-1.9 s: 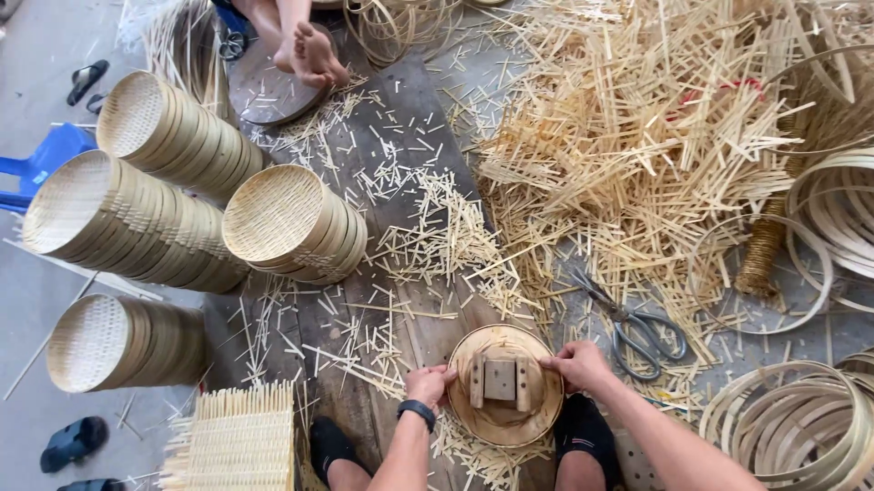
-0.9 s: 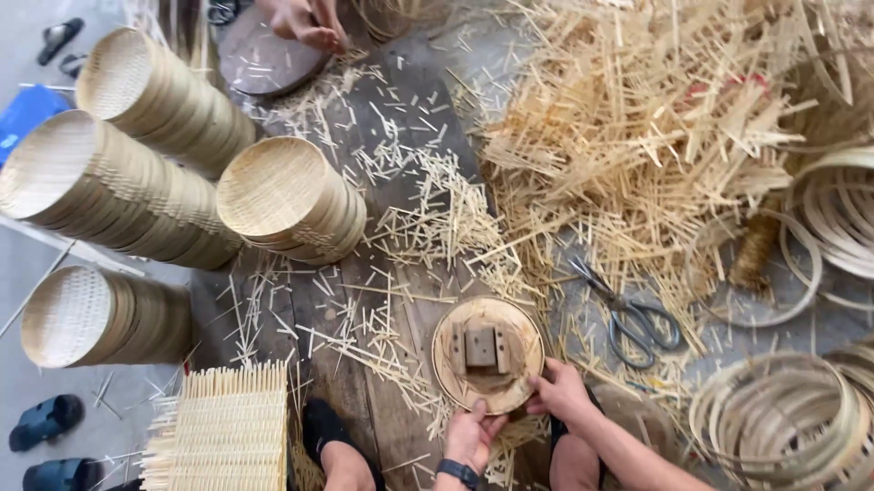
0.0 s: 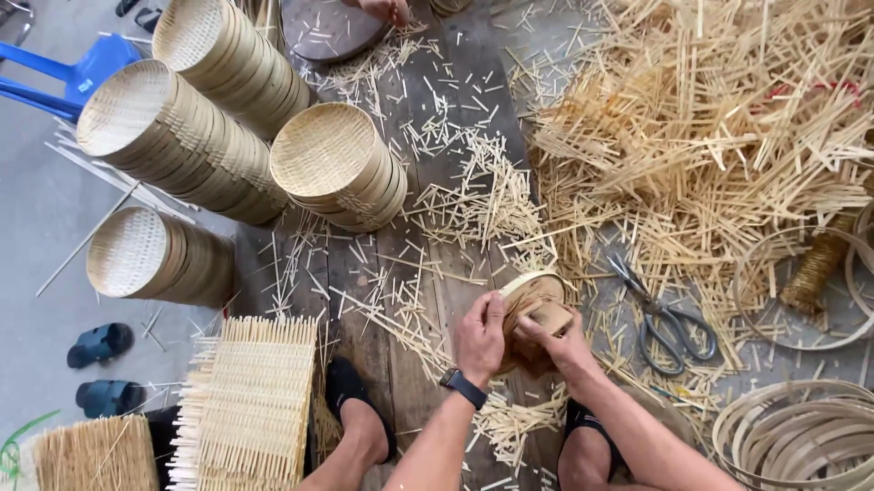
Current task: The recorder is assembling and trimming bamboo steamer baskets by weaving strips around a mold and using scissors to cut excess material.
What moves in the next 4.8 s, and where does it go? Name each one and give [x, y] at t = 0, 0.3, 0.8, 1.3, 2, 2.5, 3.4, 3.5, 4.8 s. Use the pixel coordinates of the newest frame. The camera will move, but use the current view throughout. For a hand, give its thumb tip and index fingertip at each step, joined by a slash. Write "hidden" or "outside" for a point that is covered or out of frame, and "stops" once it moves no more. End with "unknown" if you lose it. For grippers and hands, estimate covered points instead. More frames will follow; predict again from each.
round woven bamboo basket: [526, 314] [537, 308] [489, 315] [463, 306] [472, 307] [407, 299] [472, 315] [471, 319] [514, 381]
round wooden mold with handle: [541, 325] [546, 322] [546, 343] [579, 350] [549, 388] [521, 340] hidden hidden [468, 287]
left hand: [498, 294]/[496, 292] [506, 292]/[508, 284] [436, 289]/[445, 315] [411, 324]/[421, 328] [468, 260]/[461, 255] [357, 281]/[374, 280] [411, 294]/[417, 290] [410, 297]/[415, 293] [465, 306]/[478, 312]
right hand: [532, 322]/[554, 310] [529, 324]/[531, 315] [582, 344]/[560, 334] [624, 344]/[590, 328] [584, 372]/[559, 368] [551, 338]/[531, 328] [533, 318]/[532, 312] [527, 321]/[526, 315] [492, 341]/[473, 311]

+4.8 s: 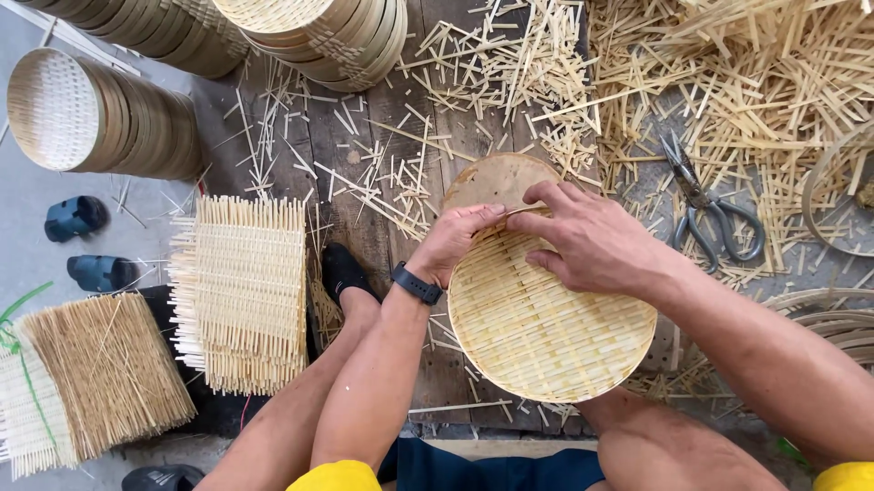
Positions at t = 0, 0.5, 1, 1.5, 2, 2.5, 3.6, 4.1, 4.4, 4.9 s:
round woven bamboo basket: [552, 307] [554, 306] [553, 306] [548, 237] [541, 242] [538, 234] [481, 73] outside outside outside
left hand: [495, 207]/[512, 214] [498, 207]/[513, 218] [496, 205]/[510, 218] [455, 190]/[472, 186] [452, 192]/[471, 195] [448, 188]/[473, 191] [439, 163]/[452, 146] [311, 28]/[320, 20] [335, 65]/[299, 11] [322, 291]/[305, 296]
right hand: [530, 263]/[508, 222] [536, 262]/[507, 222] [534, 261]/[505, 221] [647, 206]/[616, 198] [624, 210]/[609, 200] [622, 224]/[599, 213] [604, 280]/[608, 267] [610, 279]/[612, 270] stops

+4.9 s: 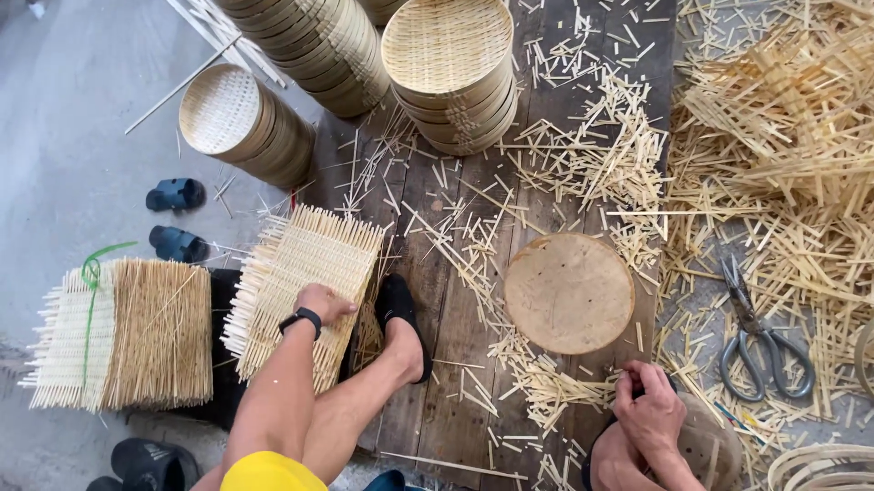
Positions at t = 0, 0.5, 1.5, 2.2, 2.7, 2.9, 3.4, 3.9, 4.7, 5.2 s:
square woven bamboo mat: [311, 284] [316, 191] [566, 287] [569, 305] stops
thin bamboo hoop: hidden hidden hidden outside outside [704, 312] [638, 471] [615, 455] [580, 364] [562, 304]
left hand: [354, 308]/[335, 309] [425, 296]/[424, 285] [499, 277]/[496, 265] [473, 252]/[439, 226] [647, 337]/[684, 314] [602, 346]/[631, 338] [575, 327]/[607, 327] [553, 268]/[549, 333] [509, 272]/[494, 300] [491, 276]/[497, 269]
right hand: [626, 377]/[628, 367] [620, 366]/[622, 360] [621, 313]/[625, 309] outside outside outside [592, 389]/[593, 371] [590, 343]/[573, 334] [706, 342]/[679, 369] [632, 321]/[641, 316]

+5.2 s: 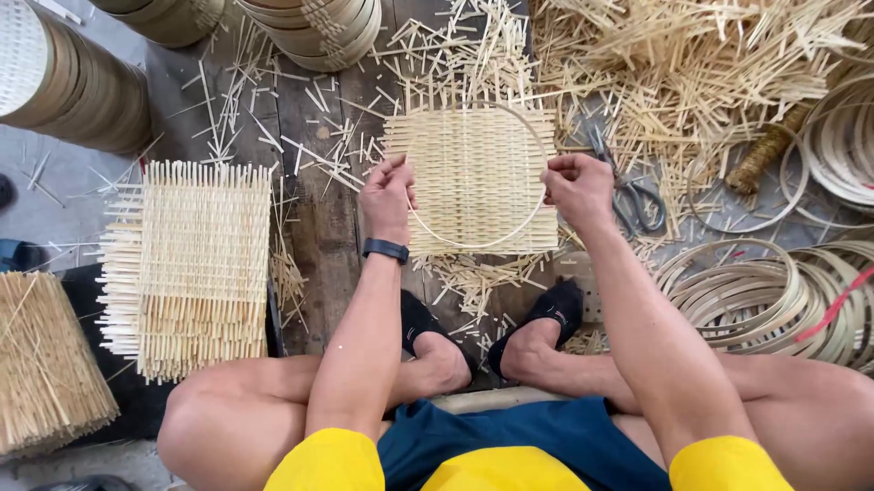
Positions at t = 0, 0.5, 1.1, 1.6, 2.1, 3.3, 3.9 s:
square woven bamboo mat: [471, 180] [471, 180] [471, 180] [471, 180] [479, 144] [477, 152] [468, 167]
left hand: [400, 164]/[405, 157] [413, 185]/[405, 177] [414, 189]/[408, 184] [415, 190]/[410, 188] [466, 113]/[467, 102] [467, 98]/[458, 114] [458, 109]/[449, 127]
right hand: [538, 171]/[544, 166] [527, 176]/[532, 169] [530, 170]/[536, 167] [535, 180]/[541, 174] [437, 227]/[442, 172] [488, 104]/[489, 108] [494, 96]/[498, 130]

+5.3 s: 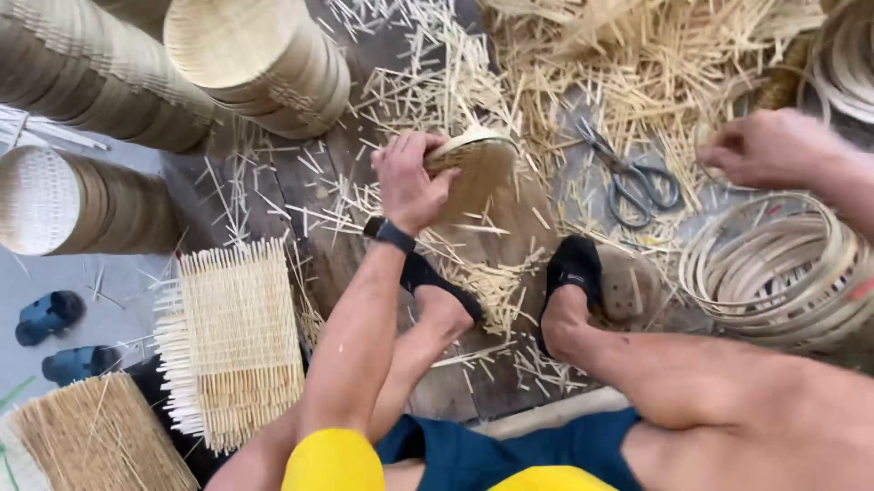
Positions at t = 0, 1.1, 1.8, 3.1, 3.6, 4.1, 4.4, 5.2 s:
round wooden mold with handle: [485, 198] [482, 206] [480, 200] [496, 214] [492, 210] [489, 214] [496, 217] [495, 222]
large metal scissors: [623, 172] [585, 150] [574, 204] [548, 179] [545, 183] [562, 185] [540, 179] [545, 180]
square woven bamboo mat: [471, 166] [477, 204] [477, 201] [492, 211] [489, 209] [488, 212] [493, 214] [494, 220]
thin bamboo hoop: [471, 157] [477, 203] [478, 200] [492, 210] [489, 209] [488, 211] [494, 213] [495, 219]
left hand: [458, 188]/[446, 162] [506, 226]/[475, 171] [520, 204]/[450, 168] [498, 252]/[498, 180] [511, 215]/[466, 172] [493, 237]/[489, 176] [493, 236]/[512, 178] [497, 256]/[509, 219]
right hand: [696, 174]/[715, 175] [561, 193]/[573, 196] [580, 227]/[603, 204] [564, 196]/[587, 173] [563, 191]/[578, 171] [579, 194]/[593, 186] [572, 193]/[583, 183] [560, 191]/[575, 169]

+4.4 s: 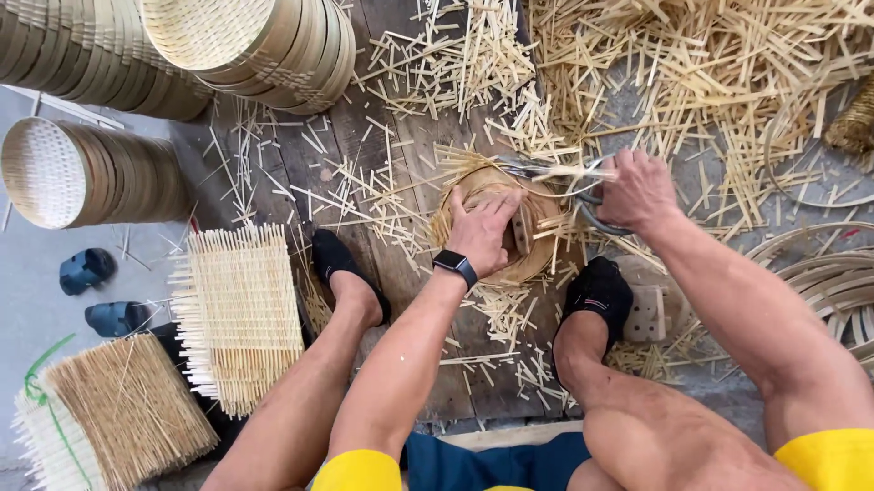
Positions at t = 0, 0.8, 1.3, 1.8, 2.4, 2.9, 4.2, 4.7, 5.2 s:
large metal scissors: [567, 180] [568, 186] [560, 185] [566, 174] [592, 181] [604, 189] [698, 138] stops
square woven bamboo mat: [501, 225] [504, 229] [504, 225] [498, 218] [502, 224] [497, 228] [514, 237] [509, 239] [520, 239]
thin bamboo hoop: [501, 225] [504, 229] [504, 225] [498, 218] [502, 224] [497, 228] [514, 234] [509, 238] [520, 239]
left hand: [499, 249]/[524, 186] [503, 270]/[521, 229] [514, 268]/[527, 239] [516, 240]/[461, 201] [498, 242]/[482, 185] [486, 246]/[506, 198] [510, 174]/[503, 172] [448, 194]/[446, 201] [465, 229]/[454, 225]
right hand: [607, 195]/[624, 183] [591, 195]/[615, 167] [592, 189]/[613, 167] [586, 196]/[621, 165] [626, 186]/[644, 174] [633, 190]/[632, 186] [560, 204]/[564, 199] [566, 220]/[588, 210] [574, 239]/[584, 236]

